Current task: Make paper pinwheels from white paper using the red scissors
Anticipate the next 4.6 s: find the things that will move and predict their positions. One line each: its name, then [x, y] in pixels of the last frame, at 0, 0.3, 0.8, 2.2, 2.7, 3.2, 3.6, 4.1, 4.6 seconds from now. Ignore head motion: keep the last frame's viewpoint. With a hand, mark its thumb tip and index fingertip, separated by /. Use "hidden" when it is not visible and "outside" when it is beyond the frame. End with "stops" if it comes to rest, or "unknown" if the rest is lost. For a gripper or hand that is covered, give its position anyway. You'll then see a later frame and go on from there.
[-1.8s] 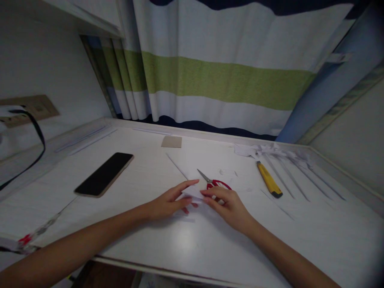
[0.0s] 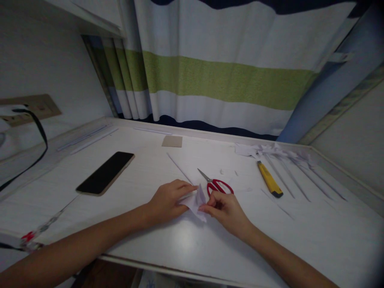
red-handled scissors: [212, 183] [212, 183] [212, 183] [212, 183] [212, 183] [211, 181] [209, 182] [207, 172] [197, 191]
creased white paper square: [197, 202] [201, 198] [195, 187] [195, 184] [194, 194] [186, 180] [183, 178] [179, 175] [171, 170]
left hand: [187, 207]/[199, 192] [190, 193]/[198, 193] [188, 180]/[193, 191] [189, 207]/[197, 200] [191, 188]/[195, 190] [183, 176]/[185, 188] [180, 175]/[186, 200] [173, 173]/[186, 201] [166, 170]/[181, 193]
right hand: [200, 209]/[212, 213] [207, 194]/[217, 204] [204, 196]/[208, 199] [205, 195]/[203, 197] [200, 201]/[199, 204] [215, 188]/[217, 184] [215, 190]/[219, 191] [213, 185]/[210, 184] [206, 199]/[198, 203]

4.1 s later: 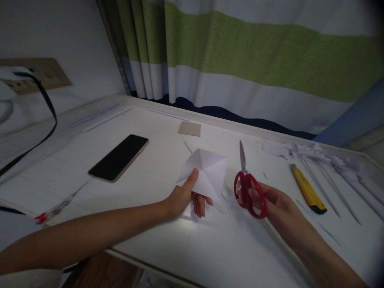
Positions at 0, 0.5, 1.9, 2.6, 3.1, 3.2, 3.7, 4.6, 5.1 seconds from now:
red-handled scissors: [245, 177] [237, 204] [232, 219] [233, 219] [233, 219] [233, 219] [234, 221] stops
creased white paper square: [203, 172] [194, 166] [196, 168] stops
left hand: [195, 168]/[211, 205] [187, 164]/[205, 195] [191, 169]/[205, 200] [190, 168]/[202, 205] stops
right hand: [247, 192]/[239, 187] [240, 210]/[225, 209] [236, 229]/[224, 238] [234, 226]/[224, 238] [233, 226]/[225, 243] [234, 227]/[226, 244] [235, 225]/[226, 243] [229, 227]/[227, 244] [229, 229]/[225, 245]

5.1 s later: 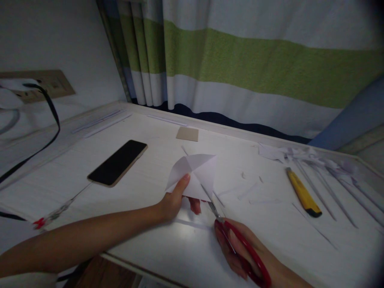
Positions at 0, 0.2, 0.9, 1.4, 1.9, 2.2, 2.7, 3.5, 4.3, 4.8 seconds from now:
red-handled scissors: [223, 223] [221, 225] [221, 226] [222, 225] [222, 228] [221, 227] [222, 226] [221, 228] [223, 229] [269, 187]
creased white paper square: [193, 174] [194, 175] [195, 177] [196, 178] [198, 181] [197, 181] [199, 182] [199, 183] [198, 182] [205, 189]
left hand: [189, 174]/[197, 210] [190, 176]/[198, 213] [191, 177]/[199, 214] [194, 179]/[200, 215] [194, 181]/[199, 218] [194, 180]/[201, 219] [195, 182]/[201, 220] [195, 184]/[200, 222] [192, 179]/[199, 216] [201, 186]/[200, 190]
right hand: [223, 231]/[220, 249] [221, 231]/[219, 247] [219, 231]/[217, 248] [221, 229]/[215, 246] [220, 232]/[221, 254] [219, 232]/[220, 250] [219, 230]/[219, 248] [219, 232]/[220, 252] [218, 233]/[220, 254] [244, 198]/[249, 194]

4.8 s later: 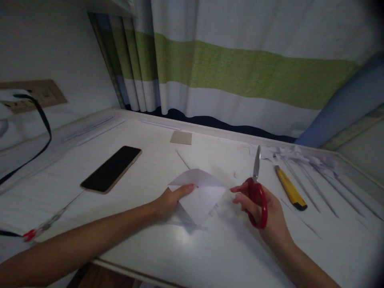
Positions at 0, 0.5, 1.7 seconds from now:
red-handled scissors: [255, 184] [244, 193] [242, 198]
creased white paper square: [198, 190] [209, 201] [205, 195]
left hand: [194, 187]/[194, 191] [201, 197]/[206, 206] [209, 211]/[213, 236]
right hand: [233, 196]/[238, 192] [225, 203]/[234, 199] [220, 206]/[229, 206]

